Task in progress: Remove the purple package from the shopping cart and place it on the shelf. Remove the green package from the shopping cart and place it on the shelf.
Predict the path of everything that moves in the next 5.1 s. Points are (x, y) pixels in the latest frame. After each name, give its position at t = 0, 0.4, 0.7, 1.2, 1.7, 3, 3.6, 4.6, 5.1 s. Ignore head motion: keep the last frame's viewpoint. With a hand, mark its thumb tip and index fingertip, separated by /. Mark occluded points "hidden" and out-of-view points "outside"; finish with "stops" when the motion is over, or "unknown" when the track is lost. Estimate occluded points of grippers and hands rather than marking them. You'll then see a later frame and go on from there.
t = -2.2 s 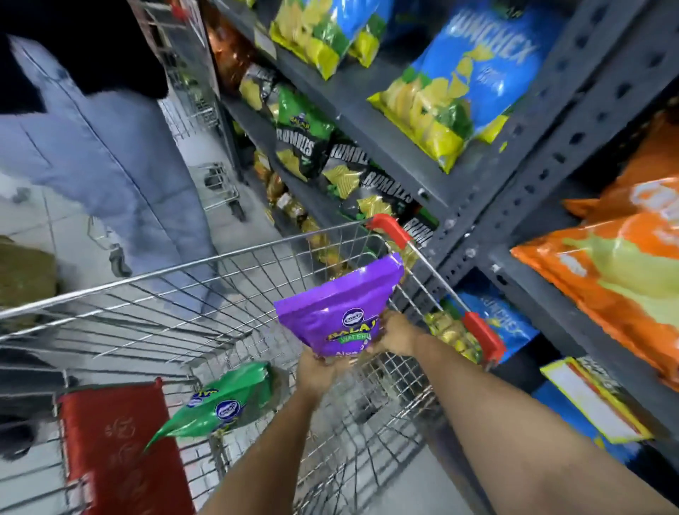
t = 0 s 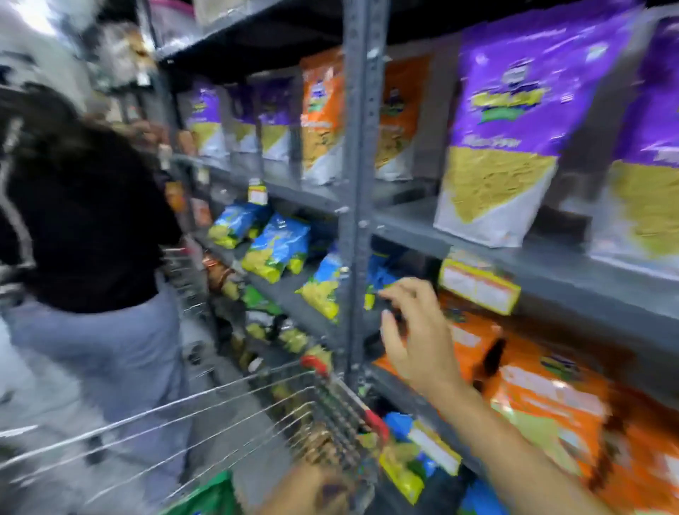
green Balaji Ratlami Sev package: (207, 499) (207, 499) (235, 474) (322, 397) (594, 156) outside outside hidden hidden

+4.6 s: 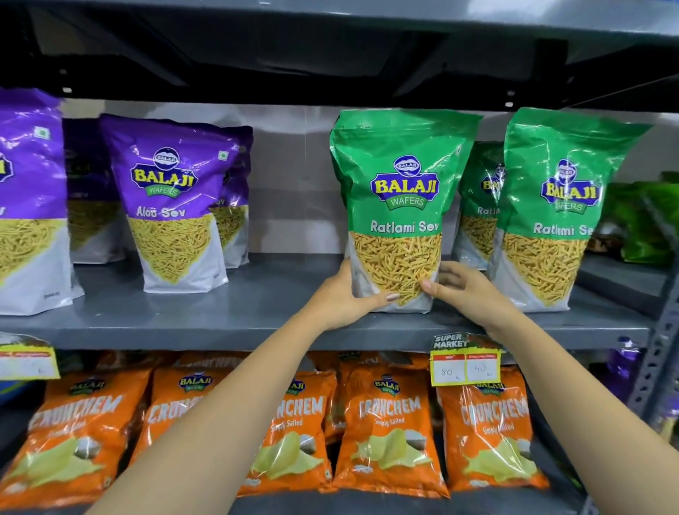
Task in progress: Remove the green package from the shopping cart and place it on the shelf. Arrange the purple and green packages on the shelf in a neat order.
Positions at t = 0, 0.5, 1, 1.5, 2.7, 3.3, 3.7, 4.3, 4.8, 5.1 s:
purple Balaji Aloo Sev package: (30, 204) (30, 204) (30, 204) (30, 204) (30, 204) (30, 204) (30, 204) (17, 207) outside outside
green Balaji Ratlami Sev package: (399, 212) (373, 214) stops
purple Balaji Aloo Sev package: (172, 206) (172, 206) (184, 210) (187, 212) (185, 213) (172, 214) stops
left hand: (399, 291)/(362, 252) (137, 233)/(116, 223) (156, 247)/(153, 242) (187, 283)/(162, 244) (165, 277)/(165, 250) (155, 277)/(146, 252) (153, 278)/(151, 256) outside outside (52, 276)/(76, 260)
right hand: (420, 285)/(422, 267) (253, 250)/(257, 230) (189, 266)/(202, 257) (242, 140)/(238, 140) (170, 272)/(212, 237) (154, 275)/(204, 241) (154, 274)/(197, 242) (10, 258)/(78, 245) (21, 264)/(85, 246) (206, 273)/(210, 243)

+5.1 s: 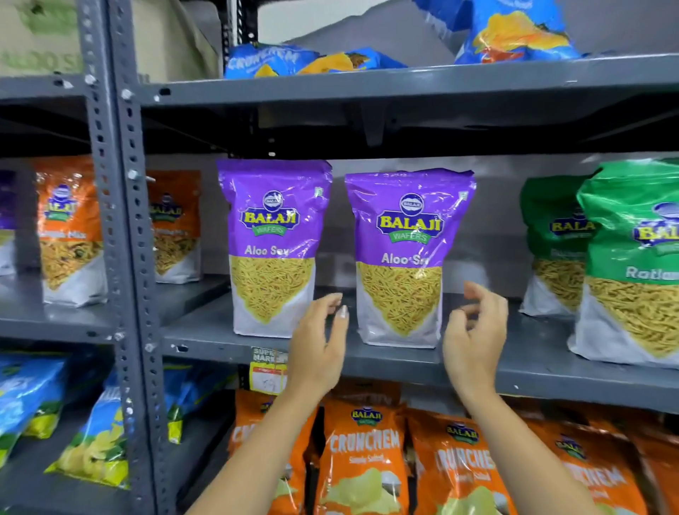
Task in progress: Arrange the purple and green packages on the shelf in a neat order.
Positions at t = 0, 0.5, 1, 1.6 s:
green Balaji Ratlami Sev package: (634, 263) (634, 263) (634, 263) (653, 263)
left hand: (345, 308)/(343, 294) (390, 320)/(357, 298) (530, 342)/(492, 300) (656, 347)/(589, 327)
right hand: (461, 312)/(461, 285) (442, 335)/(423, 315) (661, 328)/(644, 300) outside

